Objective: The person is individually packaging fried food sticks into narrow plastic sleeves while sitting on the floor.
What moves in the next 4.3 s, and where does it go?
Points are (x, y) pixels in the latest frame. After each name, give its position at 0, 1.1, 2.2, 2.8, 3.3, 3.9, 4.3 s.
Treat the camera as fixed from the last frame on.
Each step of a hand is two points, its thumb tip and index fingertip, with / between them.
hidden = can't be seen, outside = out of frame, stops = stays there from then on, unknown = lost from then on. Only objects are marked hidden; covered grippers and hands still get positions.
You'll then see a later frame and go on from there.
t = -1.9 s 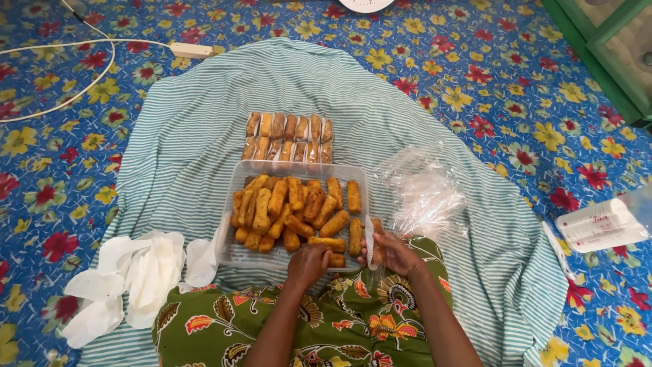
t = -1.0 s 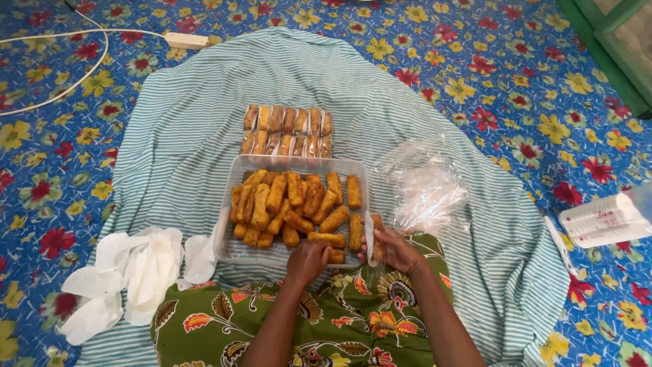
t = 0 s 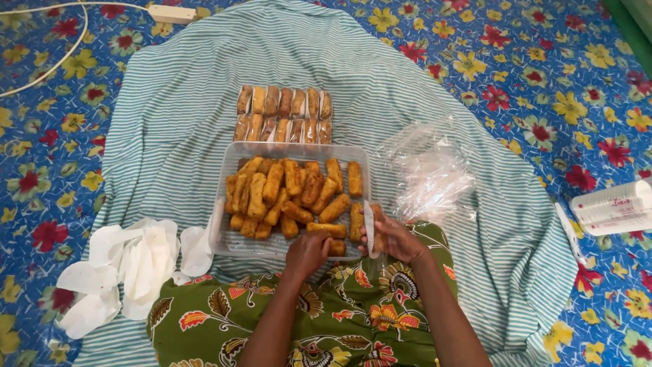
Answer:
fried stick in clear plastic sleeve with white liner: (373, 228) (365, 229) (358, 202) (353, 203) (354, 208) stops
left hand: (330, 240)/(328, 238) (330, 237)/(329, 238) (323, 248)/(303, 213) (331, 234)/(325, 225) (332, 236)/(326, 232) (323, 243)/(318, 245) (320, 246)/(315, 246)
right hand: (374, 221)/(360, 212) (369, 224)/(353, 210) (353, 220)/(365, 188) (354, 225)/(371, 192) (359, 228)/(374, 195) (350, 230)/(377, 195) (348, 229)/(378, 195)

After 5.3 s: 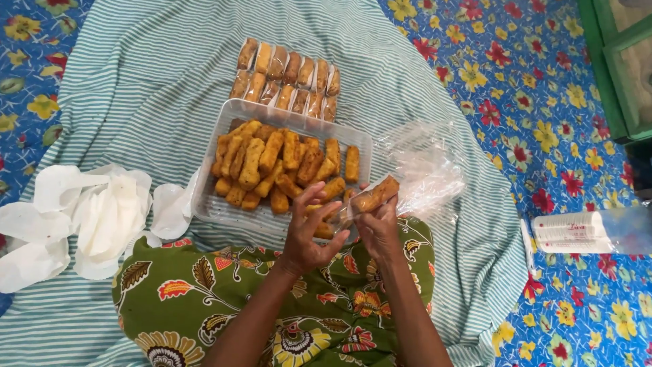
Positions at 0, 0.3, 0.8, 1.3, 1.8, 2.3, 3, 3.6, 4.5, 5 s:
fried stick in clear plastic sleeve with white liner: (373, 196) (373, 195) (373, 199) (373, 204) (379, 206) (378, 205) (379, 200) (379, 200) (379, 207) (379, 207)
left hand: (350, 230)/(339, 204) (347, 223)/(344, 207) (344, 221)/(346, 219) (343, 229)/(344, 231) (351, 243)/(338, 243) (339, 225)/(338, 223) (343, 223)/(342, 214) (340, 225)/(341, 223) (344, 233)/(344, 231) (346, 232)/(347, 232)

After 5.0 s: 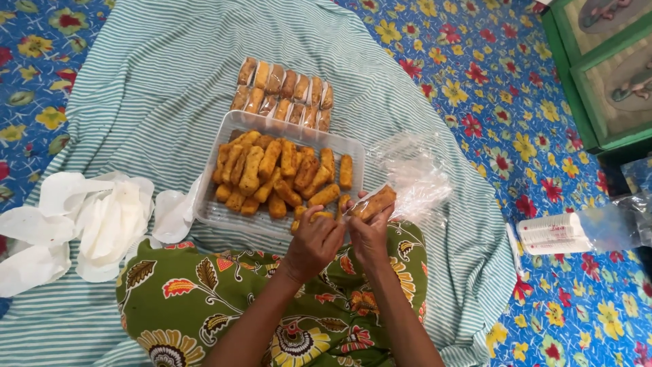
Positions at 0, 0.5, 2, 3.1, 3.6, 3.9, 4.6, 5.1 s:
fried stick in clear plastic sleeve with white liner: (373, 204) (375, 198) (358, 208) (350, 212) (346, 216) stops
left hand: (343, 226)/(344, 226) (347, 225)/(347, 226) (347, 240)/(340, 232) (340, 225)/(332, 231) stops
right hand: (342, 219)/(382, 194) (346, 211)/(382, 190) (364, 201)/(365, 194) (350, 210)/(345, 192) (345, 215)/(347, 193) (344, 218)/(343, 198) (343, 219)/(342, 201) (347, 219)/(344, 204)

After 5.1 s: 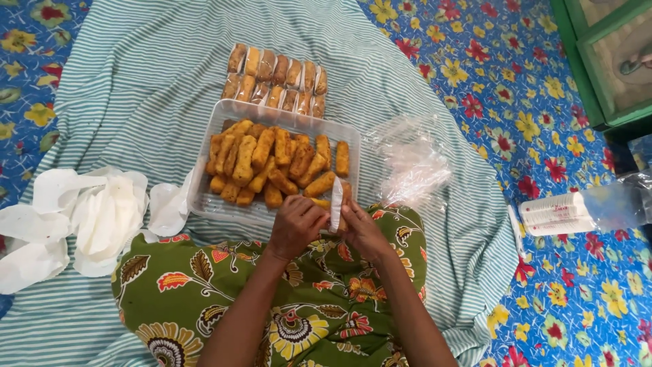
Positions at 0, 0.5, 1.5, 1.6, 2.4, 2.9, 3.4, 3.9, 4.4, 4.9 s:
fried stick in clear plastic sleeve with white liner: (340, 206) (338, 217) (338, 221) (338, 222) (341, 228) stops
left hand: (330, 212)/(322, 217) (322, 203)/(318, 191) (320, 205)/(328, 197) (320, 206)/(330, 195) (329, 222)/(328, 212) (330, 221)/(329, 210) (334, 218)/(334, 204) (333, 220)/(328, 211) stops
right hand: (342, 207)/(340, 193) (339, 223)/(340, 207) (335, 253)/(336, 214) (336, 252)/(336, 213) (340, 257)/(336, 218) stops

